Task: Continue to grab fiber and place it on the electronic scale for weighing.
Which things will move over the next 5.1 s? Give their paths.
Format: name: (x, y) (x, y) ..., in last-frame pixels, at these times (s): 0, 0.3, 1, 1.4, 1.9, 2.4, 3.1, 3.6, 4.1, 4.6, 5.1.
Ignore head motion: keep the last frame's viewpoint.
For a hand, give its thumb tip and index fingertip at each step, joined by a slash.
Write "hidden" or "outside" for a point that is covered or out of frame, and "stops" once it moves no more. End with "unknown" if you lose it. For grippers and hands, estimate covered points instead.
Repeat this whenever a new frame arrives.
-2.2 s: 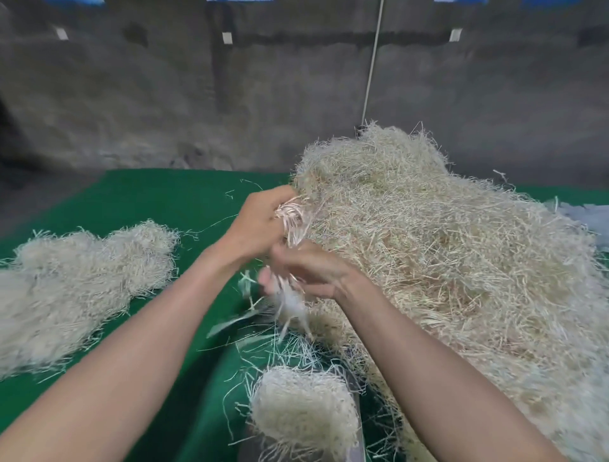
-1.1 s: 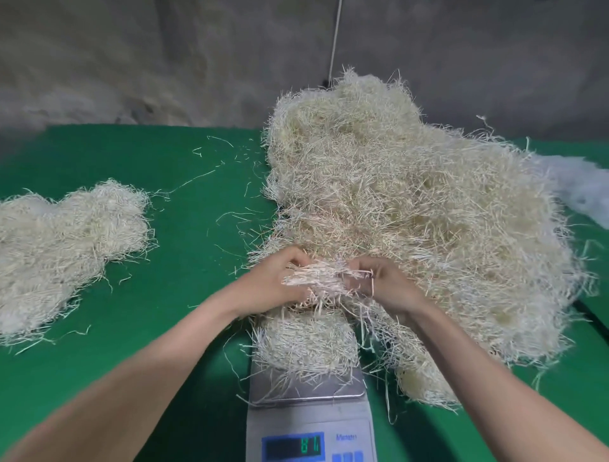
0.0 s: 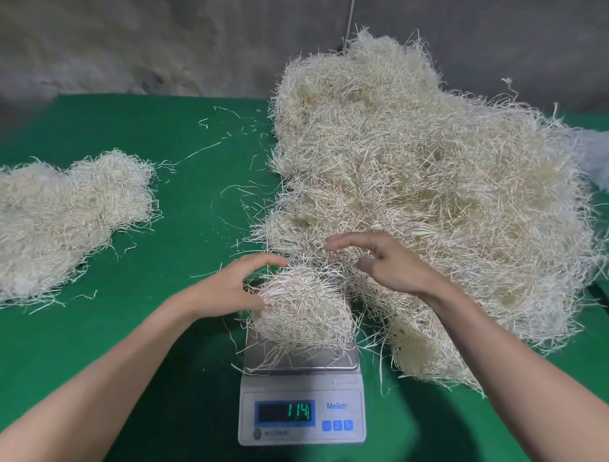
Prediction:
bundle of pale fiber: (302, 312) (302, 312) (302, 312) (302, 312) (289, 326) (284, 228) (296, 240) (321, 238) (317, 222) (323, 239) (319, 225)
left hand: (266, 308)/(294, 263) (273, 262)/(286, 238) (287, 252)/(294, 230) (289, 254)/(296, 237) (284, 307)/(270, 270) (274, 210)/(284, 206) (284, 196)/(307, 223) (305, 181)/(302, 192) (296, 188)/(320, 208) (297, 200)/(308, 216) (287, 184)/(319, 208)
right hand: (356, 265)/(324, 248) (345, 233)/(327, 216) (335, 231)/(318, 212) (330, 244)/(313, 227) (301, 352)/(282, 293) (285, 257)/(304, 187) (305, 213)/(302, 243) (329, 181)/(339, 158) (319, 203)/(317, 192) (331, 193)/(330, 220) (344, 183)/(352, 184)

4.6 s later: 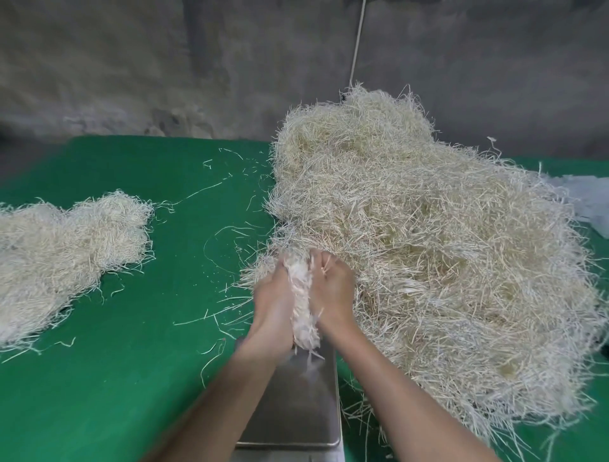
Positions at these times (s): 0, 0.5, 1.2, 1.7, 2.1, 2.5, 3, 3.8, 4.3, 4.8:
bundle of pale fiber: (302, 297) (300, 281) (307, 300) (321, 272) (333, 293) (332, 274) (306, 274) (218, 282) (141, 263) (79, 241)
left hand: (277, 255)/(290, 270) (266, 240)/(303, 261) (293, 251)/(308, 252) (310, 245)/(297, 258) (313, 251)/(323, 273) (309, 231)/(313, 232) (312, 262)/(277, 259) (228, 242)/(221, 267) (172, 273)/(173, 268) (84, 249)/(86, 252)
right hand: (310, 250)/(307, 280) (324, 241)/(336, 238) (292, 238)/(304, 214) (331, 249)/(338, 249) (329, 238)/(342, 213) (327, 262)/(317, 254) (330, 260)/(328, 235) (221, 241)/(225, 227) (170, 245)/(166, 244) (126, 286)/(120, 280)

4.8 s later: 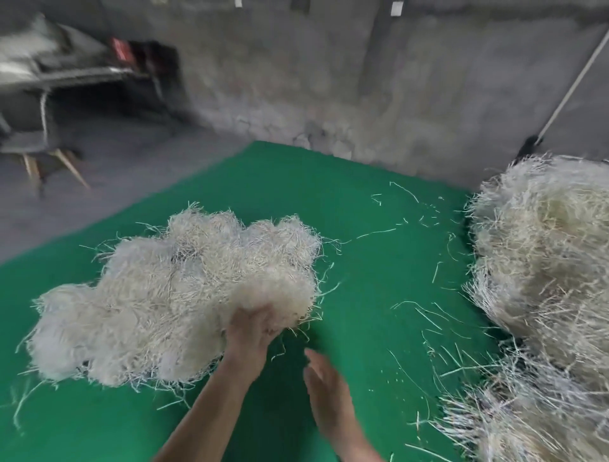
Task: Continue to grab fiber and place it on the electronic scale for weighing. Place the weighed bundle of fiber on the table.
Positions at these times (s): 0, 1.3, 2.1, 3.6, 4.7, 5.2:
bundle of pale fiber: (271, 297) (330, 312) hidden hidden hidden hidden
left hand: (272, 307)/(266, 302) (385, 438)/(391, 435) unknown
right hand: (303, 376)/(294, 358) (473, 459)/(464, 442) outside outside outside outside

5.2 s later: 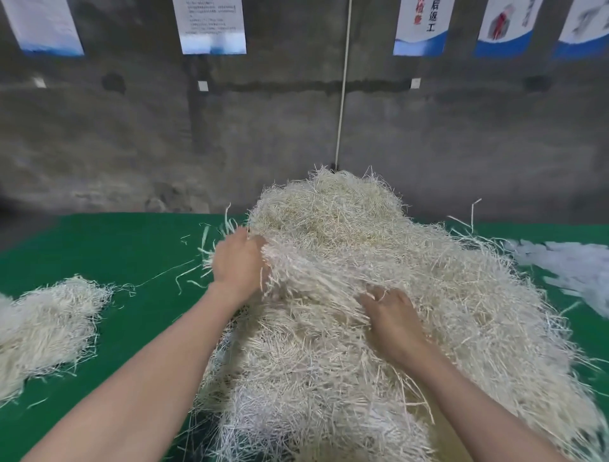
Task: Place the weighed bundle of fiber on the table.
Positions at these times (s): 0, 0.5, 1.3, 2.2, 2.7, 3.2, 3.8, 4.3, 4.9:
bundle of pale fiber: (271, 262) (279, 223) (230, 196) (266, 264) (258, 232) (225, 231) (181, 257) (210, 350) outside
left hand: (247, 252)/(264, 234) (286, 207)/(290, 204) (231, 188)/(248, 183) (243, 271)/(253, 260) (266, 214)/(272, 212) (238, 220)/(229, 223) (187, 237)/(188, 233) (207, 384)/(196, 406) outside/(172, 456)
right hand: (376, 324)/(357, 303) (313, 286)/(308, 273) (314, 276)/(311, 265) (361, 322)/(360, 292) (290, 274)/(291, 286) (331, 292)/(327, 258) (264, 223)/(269, 220) (214, 327)/(215, 324) outside/(136, 426)

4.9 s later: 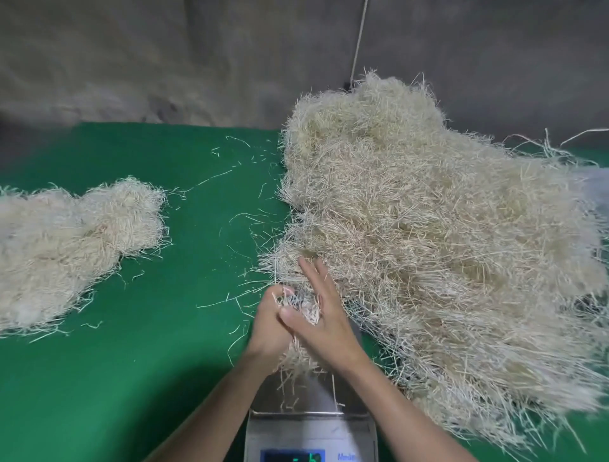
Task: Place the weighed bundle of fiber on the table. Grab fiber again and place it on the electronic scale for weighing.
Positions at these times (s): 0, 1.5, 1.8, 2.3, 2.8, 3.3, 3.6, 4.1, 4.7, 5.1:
bundle of pale fiber: (299, 322) (314, 351) stops
small tuft of pale fiber: hidden hidden hidden hidden hidden hidden hidden (476, 166) (425, 184) (375, 173)
left hand: (286, 309)/(298, 293) (275, 337)/(275, 308) (278, 312)/(280, 296) (273, 306)/(284, 304) (275, 308)/(286, 306) (359, 256)/(370, 255) (423, 239)/(432, 234) (486, 196)/(474, 177) (431, 163)/(422, 158) (380, 158)/(380, 151)
right hand: (280, 307)/(288, 261) (337, 335)/(333, 307) (339, 317)/(334, 299) (339, 319)/(335, 305) (338, 319)/(335, 306) (427, 235)/(428, 213) (466, 289)/(440, 251) (487, 164)/(491, 142) (474, 210)/(457, 190) (498, 250)/(477, 214)

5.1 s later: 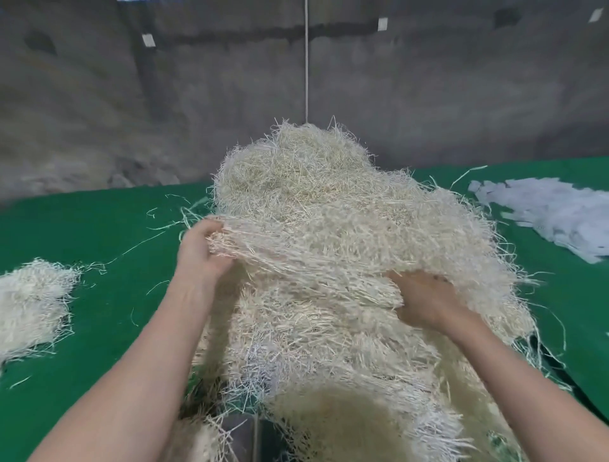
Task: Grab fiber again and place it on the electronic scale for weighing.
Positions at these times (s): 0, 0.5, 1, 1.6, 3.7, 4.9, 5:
small tuft of pale fiber: (243, 243) (250, 249) (263, 262) (260, 253) (188, 242) (156, 350) (150, 355)
left hand: (238, 228)/(238, 221) (238, 223)/(234, 202) (229, 252)/(238, 243) (266, 262)/(254, 252) (213, 247)/(211, 242) (104, 331)/(92, 323) (82, 328)/(85, 299)
right hand: (399, 306)/(375, 266) (264, 296)/(271, 244) (315, 278)/(331, 280) (277, 272)/(283, 263) (315, 276)/(321, 293) (143, 351)/(188, 309) (135, 351)/(182, 324)

